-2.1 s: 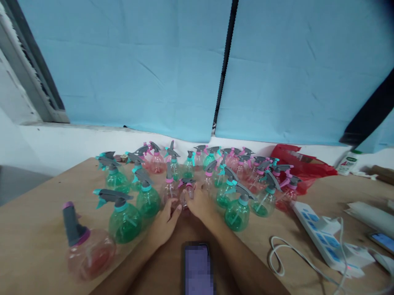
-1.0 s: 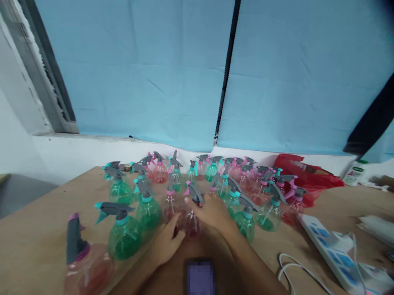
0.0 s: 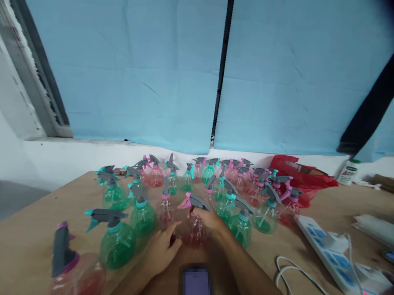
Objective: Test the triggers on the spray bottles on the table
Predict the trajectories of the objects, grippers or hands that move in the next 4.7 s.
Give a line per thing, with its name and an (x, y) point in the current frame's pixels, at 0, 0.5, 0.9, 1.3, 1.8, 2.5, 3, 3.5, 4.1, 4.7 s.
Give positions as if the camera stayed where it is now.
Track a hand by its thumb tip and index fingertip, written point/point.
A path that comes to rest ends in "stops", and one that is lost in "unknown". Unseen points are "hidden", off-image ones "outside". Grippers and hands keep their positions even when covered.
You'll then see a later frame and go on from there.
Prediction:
pink spray bottle: (196, 225) (198, 225) (197, 226) (194, 224) (193, 214) (187, 203) (198, 189) stops
pink spray bottle: (209, 197) (209, 197) (209, 197) (209, 197) (209, 197) (209, 197) (209, 197) (206, 204) (203, 212) (201, 218)
left hand: (176, 238)/(183, 224) (180, 238)/(174, 252) (181, 241)/(175, 255) (181, 241)/(176, 256) (182, 238)/(175, 253) (179, 242)/(179, 249) (181, 240)/(178, 249) stops
right hand: (192, 215)/(185, 213) (192, 214)/(184, 210) (191, 214)/(184, 213) (188, 210)/(182, 207) (190, 212)/(188, 196) (184, 214)/(193, 190) (193, 201)/(197, 189) unknown

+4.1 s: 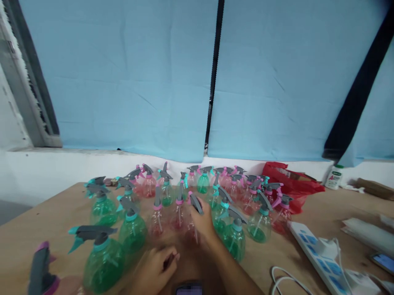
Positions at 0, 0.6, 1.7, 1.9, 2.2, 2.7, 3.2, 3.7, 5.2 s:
pink spray bottle: (196, 224) (193, 231) (193, 234) (193, 234) (193, 234) (198, 224) (198, 219) (199, 220) (202, 208)
right hand: (191, 207)/(187, 202) (190, 219)/(181, 217) (189, 219)/(183, 220) (188, 220)/(180, 220) (187, 220)/(181, 221) (193, 199)/(194, 191) (195, 200)/(198, 190) (194, 201)/(192, 197) (198, 205)/(207, 191)

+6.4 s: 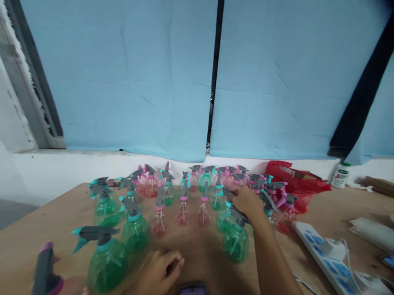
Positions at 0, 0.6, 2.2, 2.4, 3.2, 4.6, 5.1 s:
green spray bottle: hidden (211, 183) (188, 235) (188, 235) (189, 235) (230, 198) (223, 211)

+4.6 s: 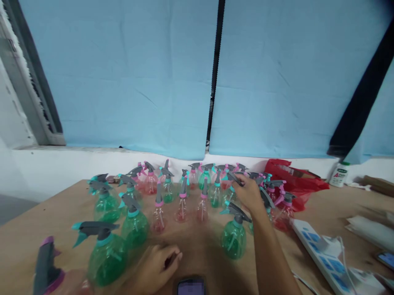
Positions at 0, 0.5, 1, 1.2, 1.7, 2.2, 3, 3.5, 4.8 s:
green spray bottle: (229, 195) (222, 208) stops
green spray bottle: (233, 235) (233, 235) (233, 235) (234, 234) (194, 231) (183, 230) (191, 229) stops
right hand: (233, 181)/(228, 178) (226, 189)/(223, 191) (224, 193)/(225, 193) (229, 210)/(227, 204) (201, 213)/(206, 214) (175, 214)/(175, 206) (188, 214)/(179, 210) (188, 214)/(180, 209) (187, 212)/(181, 208)

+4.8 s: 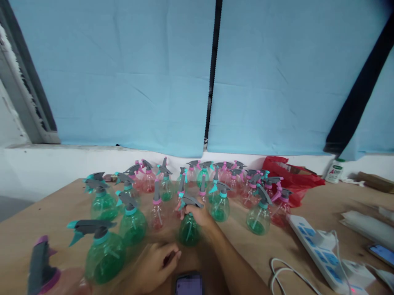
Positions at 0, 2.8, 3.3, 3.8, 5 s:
green spray bottle: (190, 225) (223, 224) stops
pink spray bottle: (55, 278) (60, 293) (178, 234) hidden (185, 231)
right hand: (185, 209)/(178, 206) (70, 264)/(81, 265) (187, 195)/(190, 201) unknown

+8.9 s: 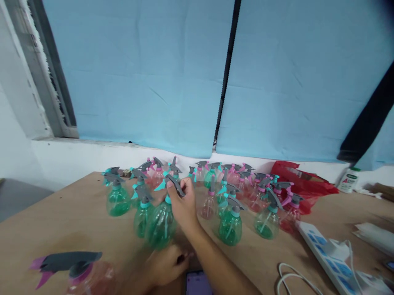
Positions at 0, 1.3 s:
green spray bottle: (163, 218) (193, 224)
right hand: (172, 183)/(180, 190) (190, 210)/(183, 207)

